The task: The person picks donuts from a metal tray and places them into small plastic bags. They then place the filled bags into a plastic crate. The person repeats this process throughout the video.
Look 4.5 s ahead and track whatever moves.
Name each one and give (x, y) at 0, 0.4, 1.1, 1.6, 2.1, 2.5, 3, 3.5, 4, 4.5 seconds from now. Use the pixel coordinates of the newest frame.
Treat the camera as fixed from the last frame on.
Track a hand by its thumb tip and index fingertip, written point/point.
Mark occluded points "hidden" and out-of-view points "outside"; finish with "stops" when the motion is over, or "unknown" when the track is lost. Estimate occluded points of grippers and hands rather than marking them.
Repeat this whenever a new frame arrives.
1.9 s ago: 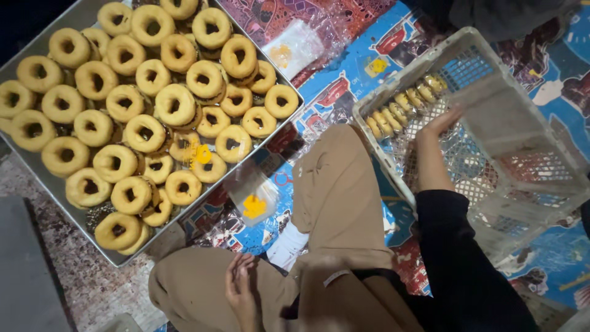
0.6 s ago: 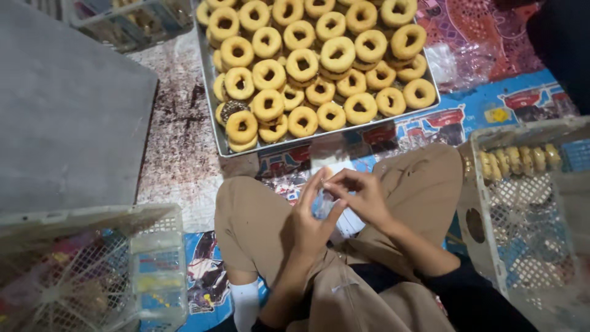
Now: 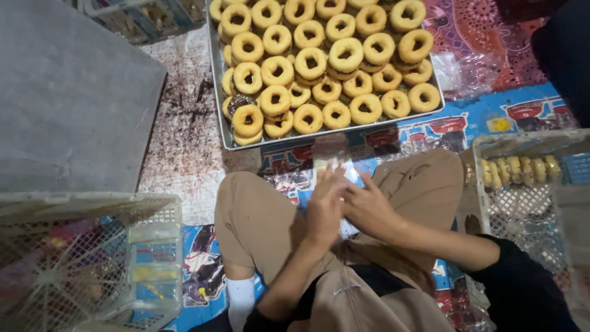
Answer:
chocolate sprinkle donut: (276, 100) (276, 100) (286, 177) (302, 195) (319, 215) (279, 202) (284, 215) (269, 218) (260, 220) (258, 206)
clear bag with yellow logo: (330, 173) (241, 166) (251, 168) (291, 190) (317, 211) (276, 199) (279, 208) (264, 211) (256, 214) (257, 206)
left hand: (344, 182)/(349, 170) (226, 168)/(234, 158) (240, 171)/(251, 154) (276, 169)/(275, 153) (311, 193)/(311, 196) (266, 192)/(263, 176) (260, 192)/(265, 195) (244, 185)/(249, 190) (241, 188)/(245, 192) (244, 207)/(243, 215)
right hand: (335, 203)/(324, 186) (273, 184)/(265, 160) (290, 192)/(296, 162) (307, 186)/(302, 178) (315, 194)/(307, 183) (339, 189)/(329, 145) (284, 195)/(276, 193) (273, 185)/(269, 183) (273, 207)/(274, 204) (283, 202)/(282, 206)

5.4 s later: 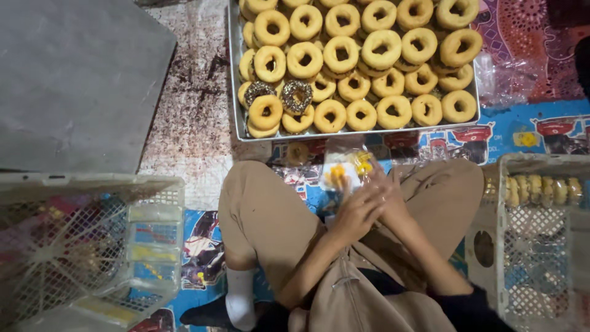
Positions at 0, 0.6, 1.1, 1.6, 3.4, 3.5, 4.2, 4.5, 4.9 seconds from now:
chocolate sprinkle donut: (265, 112) (283, 115) (293, 178) (326, 207) (300, 192) (303, 187) (282, 200) (297, 162) (300, 156)
clear bag with yellow logo: (361, 164) (241, 181) (287, 176) (326, 206) (301, 193) (304, 188) (282, 203) (297, 163) (300, 157)
left hand: (374, 202)/(361, 182) (217, 183)/(231, 173) (272, 175)/(277, 152) (322, 196)/(313, 174) (296, 210)/(276, 191) (300, 219)/(272, 199) (266, 206)/(265, 212) (284, 167)/(279, 172) (323, 159)/(304, 149)
right hand: (359, 198)/(356, 180) (276, 134)/(286, 108) (309, 199)/(306, 169) (323, 195)/(321, 184) (311, 215)/(317, 176) (297, 201)/(309, 165) (301, 202)/(301, 210) (338, 170)/(342, 163) (344, 166)/(344, 166)

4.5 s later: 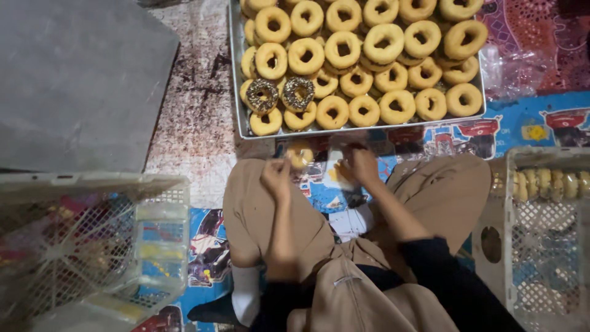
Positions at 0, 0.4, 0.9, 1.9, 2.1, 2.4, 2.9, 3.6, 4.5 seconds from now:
chocolate sprinkle donut: (300, 155) (303, 149) (307, 142) stops
chocolate sprinkle donut: (298, 93) (298, 93) (298, 93) (299, 102) (310, 178) (294, 168) (360, 207) (321, 209) (294, 172)
clear bag with yellow logo: (300, 156) (303, 150) (307, 142) stops
clear bag with yellow logo: (339, 171) (341, 168) (357, 209) (250, 164) (263, 161) (279, 157) (346, 193) (311, 198) (292, 170)
left hand: (287, 160)/(282, 165) (326, 152)/(307, 142) (334, 189)/(351, 177) (230, 161)/(240, 149) (245, 159)/(252, 146) (273, 164)/(260, 136) (346, 193)/(345, 185) (298, 180)/(307, 164) (276, 172)/(271, 174)
right hand: (342, 163)/(346, 156) (348, 159)/(348, 159) (377, 208)/(371, 199) (300, 120)/(314, 92) (315, 189)/(320, 160) (313, 190)/(313, 157) (338, 189)/(339, 174) (406, 170)/(413, 162) (311, 170)/(310, 173)

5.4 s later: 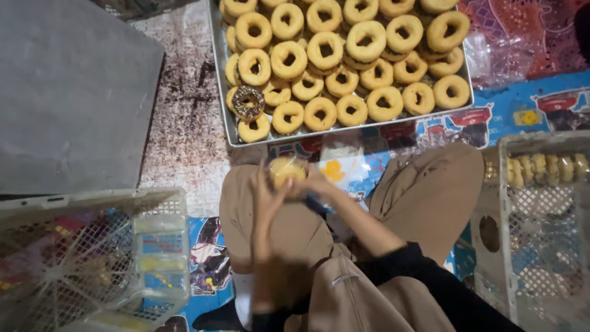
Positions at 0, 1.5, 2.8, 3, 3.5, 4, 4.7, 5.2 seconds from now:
chocolate sprinkle donut: (248, 102) (248, 102) (253, 98) (283, 156) (268, 176) (331, 220) (291, 206) (301, 215)
clear bag with yellow logo: (335, 169) (338, 165) (226, 186) (245, 178) (258, 176) (328, 216) (290, 205) (299, 210)
left hand: (289, 184)/(263, 165) (339, 176)/(323, 160) (200, 189)/(209, 179) (222, 179)/(230, 163) (248, 174)/(248, 148) (323, 197)/(325, 188) (279, 199)/(275, 180) (278, 191)/(282, 189)
right hand: (291, 188)/(291, 166) (357, 161)/(356, 149) (243, 118)/(258, 85) (286, 177)/(289, 138) (294, 192)/(294, 170) (321, 190)/(321, 178) (369, 176)/(358, 144) (300, 191)/(293, 186)

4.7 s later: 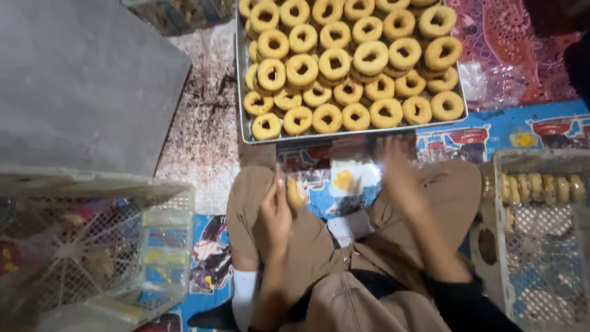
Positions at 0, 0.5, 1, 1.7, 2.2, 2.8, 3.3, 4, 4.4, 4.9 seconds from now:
chocolate sprinkle donut: (294, 193) (303, 206) (282, 199) (309, 156) stops
chocolate sprinkle donut: (298, 121) (298, 121) (298, 121) (298, 121) (294, 114) (306, 165) (306, 163) (333, 207) (295, 190) (302, 211)
clear bag with yellow logo: (293, 189) (301, 201) (282, 200) (309, 156) stops
clear bag with yellow logo: (346, 179) (346, 179) (346, 179) (360, 170) (243, 174) (276, 157) (303, 159) (332, 200) (295, 186) (301, 204)
left hand: (284, 183)/(282, 167) (283, 180)/(286, 180) (268, 200)/(255, 199) (371, 187)/(371, 181) (224, 172)/(232, 167) (261, 160)/(273, 145) (288, 153)/(284, 144) (325, 187)/(330, 185) (287, 183)/(291, 170) (274, 180)/(282, 177)
right hand: (370, 174)/(362, 144) (304, 183)/(297, 179) (307, 196)/(307, 200) (368, 186)/(363, 176) (293, 118)/(290, 114) (320, 184)/(329, 159) (318, 181)/(312, 175) (328, 184)/(325, 173) (383, 167)/(383, 154) (299, 198)/(297, 180)

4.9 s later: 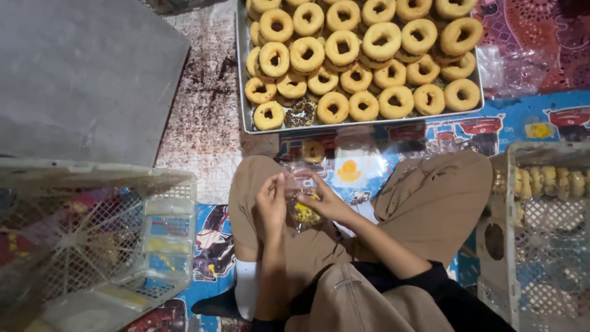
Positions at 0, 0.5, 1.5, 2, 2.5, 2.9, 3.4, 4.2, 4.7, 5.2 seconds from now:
chocolate sprinkle donut: (305, 209) (280, 173) (312, 149) stops
chocolate sprinkle donut: (333, 108) (333, 108) (333, 108) (330, 105) (312, 175) (303, 164) (332, 210) (307, 202) (292, 198) (292, 225)
clear bag with yellow logo: (304, 203) (280, 175) (312, 149) stops
clear bag with yellow logo: (348, 170) (348, 170) (370, 154) (266, 170) (296, 167) (299, 159) (330, 198) (310, 172) (290, 192) (292, 215)
left hand: (277, 177)/(285, 174) (264, 183)/(261, 186) (382, 186)/(392, 178) (245, 166)/(256, 162) (275, 163)/(285, 148) (283, 155)/(296, 142) (321, 184)/(327, 175) (296, 184)/(298, 173) (268, 175)/(274, 160) (280, 192)/(270, 180)
right hand: (303, 195)/(300, 176) (297, 179)/(296, 185) (371, 178)/(369, 165) (320, 111)/(341, 100) (314, 190)/(324, 166) (315, 188)/(310, 180) (322, 183)/(320, 173) (316, 196)/(313, 183) (370, 160)/(362, 145) (305, 194)/(299, 184)

